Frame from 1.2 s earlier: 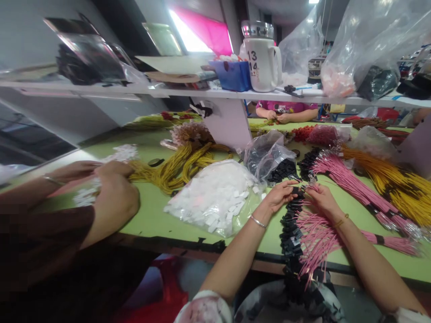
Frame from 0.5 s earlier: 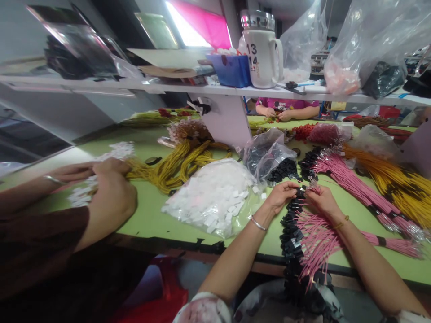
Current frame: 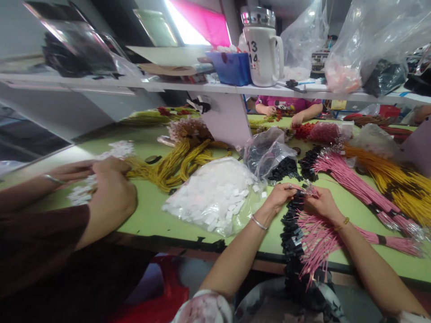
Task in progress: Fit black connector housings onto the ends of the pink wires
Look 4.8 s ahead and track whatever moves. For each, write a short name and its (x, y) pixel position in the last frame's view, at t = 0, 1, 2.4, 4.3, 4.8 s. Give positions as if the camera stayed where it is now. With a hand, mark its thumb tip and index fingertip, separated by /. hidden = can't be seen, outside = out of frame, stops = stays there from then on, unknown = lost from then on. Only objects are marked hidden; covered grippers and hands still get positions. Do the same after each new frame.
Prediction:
black connector housing: hidden hidden hidden (286, 186) (299, 188)
left hand: (300, 191)/(300, 189) (282, 180)/(284, 177) (304, 196)/(303, 189) (285, 191)/(288, 188) (302, 194)/(299, 186)
right hand: (308, 198)/(311, 201) (310, 188)/(315, 187) (306, 191)/(312, 197) stops

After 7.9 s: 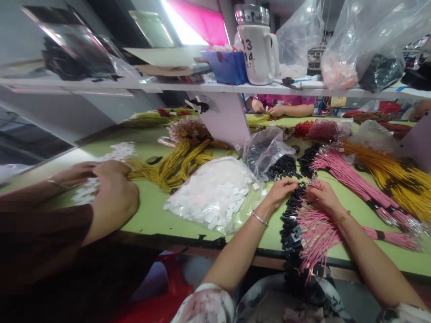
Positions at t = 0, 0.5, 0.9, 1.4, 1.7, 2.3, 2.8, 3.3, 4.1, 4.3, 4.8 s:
black connector housing: hidden hidden hidden hidden hidden hidden hidden (281, 181) (299, 186) stops
left hand: (299, 185)/(298, 183) (301, 183)/(301, 189) (300, 186)/(302, 182) (300, 192)/(300, 182) (300, 192)/(300, 182) (303, 195)/(304, 189) (280, 181)/(281, 177) (280, 185)/(284, 180) (299, 187)/(301, 184) (301, 191)/(302, 183) (302, 192)/(303, 180)

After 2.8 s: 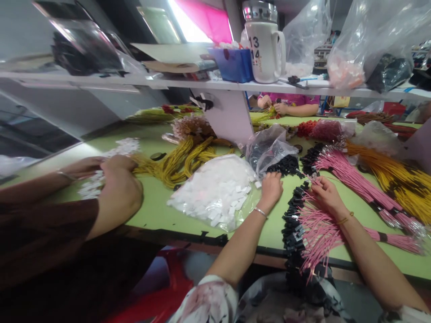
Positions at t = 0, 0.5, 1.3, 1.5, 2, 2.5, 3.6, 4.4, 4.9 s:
black connector housing: hidden (283, 180) (302, 186) (302, 187) (303, 187) (304, 187) (304, 189) hidden hidden
left hand: (282, 180)/(283, 176) (282, 184)/(286, 179) (302, 187)/(303, 183) (303, 190)/(304, 183) (304, 192)/(306, 179) (304, 191)/(305, 184) (305, 191)/(309, 188) (283, 183)/(286, 178) (300, 186)/(300, 180)
right hand: (311, 185)/(314, 186) (310, 187)/(314, 189) (308, 188)/(312, 190) (309, 187)/(313, 191) (309, 187)/(313, 191) (309, 190)/(314, 193) (309, 192)/(311, 195) (306, 185)/(313, 188) (307, 185)/(314, 189)

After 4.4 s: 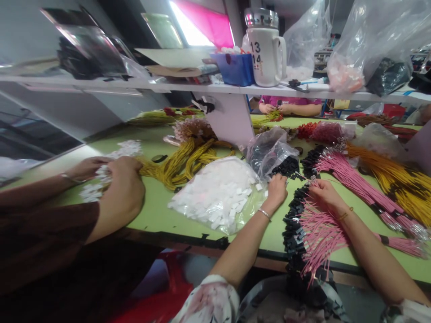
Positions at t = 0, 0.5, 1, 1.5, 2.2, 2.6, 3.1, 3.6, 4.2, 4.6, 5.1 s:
black connector housing: hidden hidden hidden hidden hidden (288, 175) (299, 184) (303, 189) stops
left hand: (284, 185)/(287, 181) (301, 188)/(301, 182) (302, 190)/(302, 183) (304, 192)/(305, 187) (286, 180)/(291, 177) (284, 183)/(288, 182) (298, 186)/(301, 182) (305, 192)/(304, 186) (304, 193)/(305, 188) (305, 194)/(306, 189) (302, 194)/(304, 191)

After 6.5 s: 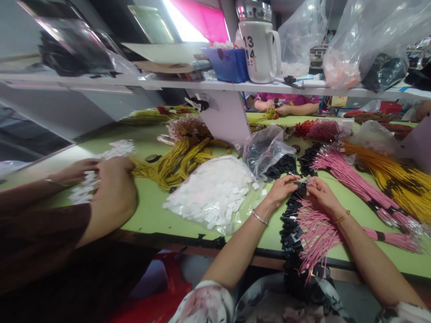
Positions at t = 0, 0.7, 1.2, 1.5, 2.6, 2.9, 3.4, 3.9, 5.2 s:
black connector housing: hidden hidden hidden hidden hidden (283, 183) (298, 183) (301, 184) hidden
left hand: (300, 188)/(300, 180) (301, 188)/(300, 185) (301, 189)/(302, 182) (300, 188)/(301, 181) (278, 183)/(281, 179) (284, 187)/(286, 183) (299, 186)/(299, 181) (300, 188)/(303, 181) (288, 184)/(291, 179)

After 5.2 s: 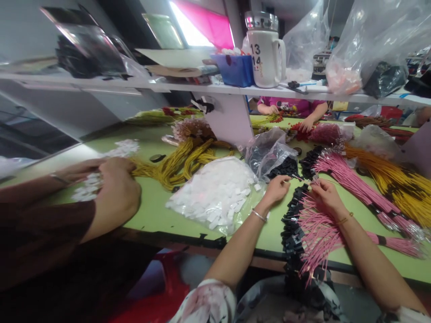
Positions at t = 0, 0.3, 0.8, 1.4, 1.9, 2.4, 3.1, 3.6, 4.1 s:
black connector housing: hidden hidden (285, 179) (297, 184) (298, 184) (302, 187) hidden hidden hidden
black connector housing: hidden hidden hidden hidden hidden hidden hidden (296, 182) (302, 189)
left hand: (290, 186)/(293, 181) (280, 180)/(283, 176) (288, 183)/(290, 177) (299, 187)/(298, 180) (300, 187)/(299, 181) (302, 189)/(302, 184) (276, 178)/(283, 170) (298, 186)/(301, 180) (304, 191)/(304, 188)
right hand: (311, 186)/(316, 191) (309, 187)/(315, 191) (306, 183)/(311, 189) (307, 183)/(308, 186) (309, 184)/(315, 190) (305, 185)/(313, 192) (311, 188)/(314, 186) (308, 190)/(312, 190) (305, 192)/(311, 196)

